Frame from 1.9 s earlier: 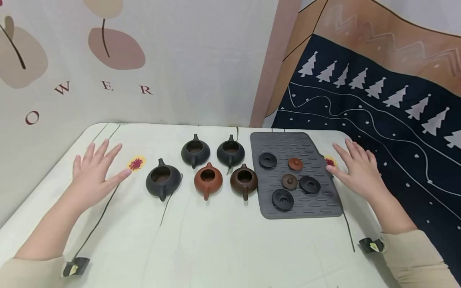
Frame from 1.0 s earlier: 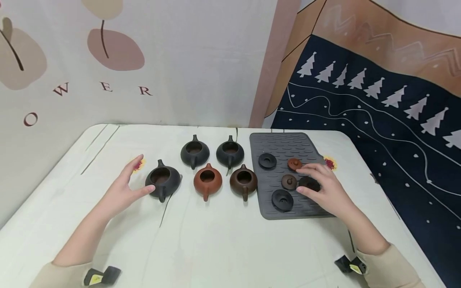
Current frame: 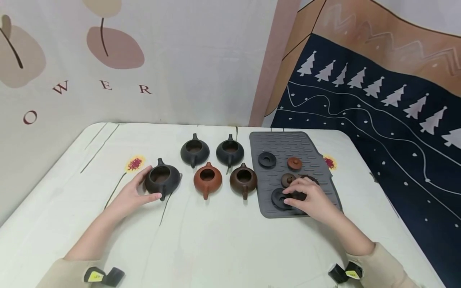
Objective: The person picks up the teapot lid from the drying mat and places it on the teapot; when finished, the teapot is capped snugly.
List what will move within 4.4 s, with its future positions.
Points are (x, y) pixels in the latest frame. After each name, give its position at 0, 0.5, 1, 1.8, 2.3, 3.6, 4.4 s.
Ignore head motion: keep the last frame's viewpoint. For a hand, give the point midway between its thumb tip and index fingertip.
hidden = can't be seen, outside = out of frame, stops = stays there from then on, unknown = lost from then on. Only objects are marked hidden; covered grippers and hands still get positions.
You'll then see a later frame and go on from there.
black teapot lid: (281, 199) (281, 200) (282, 198) (266, 183) (243, 175) (189, 172) (165, 167)
right hand: (278, 199) (277, 198) (277, 195) (261, 183) (238, 175) (183, 171) (159, 164)

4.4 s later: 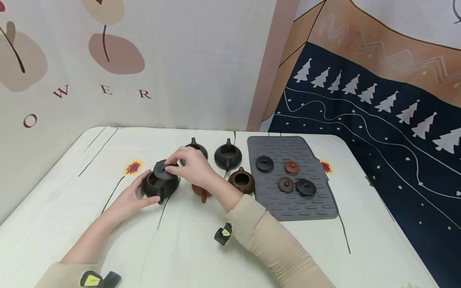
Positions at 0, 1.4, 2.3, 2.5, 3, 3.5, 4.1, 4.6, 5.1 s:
black teapot lid: (164, 170) (156, 177) stops
right hand: (158, 167) (149, 174) (151, 171) (157, 170) (180, 168) (206, 170) (243, 170) (270, 166) (283, 164)

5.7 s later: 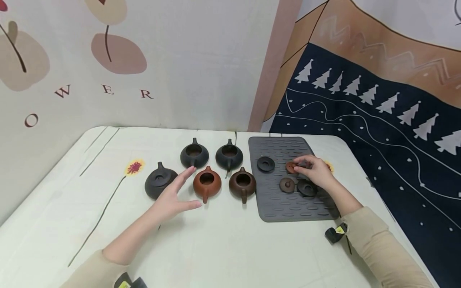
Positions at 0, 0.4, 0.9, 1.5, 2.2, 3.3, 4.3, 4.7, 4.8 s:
red clay teapot lid: (292, 167) (292, 168) (292, 167) (293, 165) (282, 163) (242, 167) (211, 175) (205, 176) (205, 176)
right hand: (288, 165) (289, 166) (288, 166) (288, 164) (277, 162) (238, 167) (206, 174) (199, 174) (199, 174)

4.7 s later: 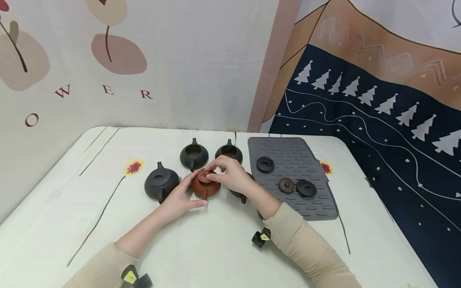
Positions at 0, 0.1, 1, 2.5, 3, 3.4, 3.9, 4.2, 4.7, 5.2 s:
left hand: (196, 186) (196, 186) (196, 186) (212, 182) (230, 183) (238, 183) stops
right hand: (199, 174) (199, 174) (199, 176) (265, 175) (281, 177) (282, 182) (281, 186) (281, 186) (281, 185) (279, 183)

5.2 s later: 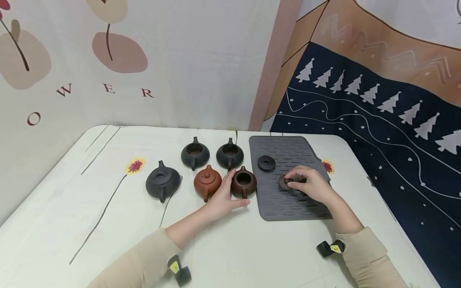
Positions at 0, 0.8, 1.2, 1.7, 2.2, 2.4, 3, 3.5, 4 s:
brown teapot lid: (285, 182) (274, 176) (264, 174) (252, 173) (245, 175) stops
right hand: (280, 182) (269, 176) (258, 174) (246, 173) (240, 173) (238, 175) (237, 177) (247, 167) (257, 160)

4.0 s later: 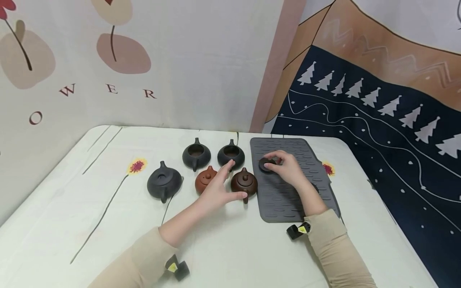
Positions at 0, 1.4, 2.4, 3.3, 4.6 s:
black teapot lid: (267, 165) (267, 165) (267, 164) (246, 149) (201, 148)
left hand: (233, 176) (182, 145) (183, 153) stops
right hand: (258, 161) (262, 162) (262, 162) (241, 147) (196, 145)

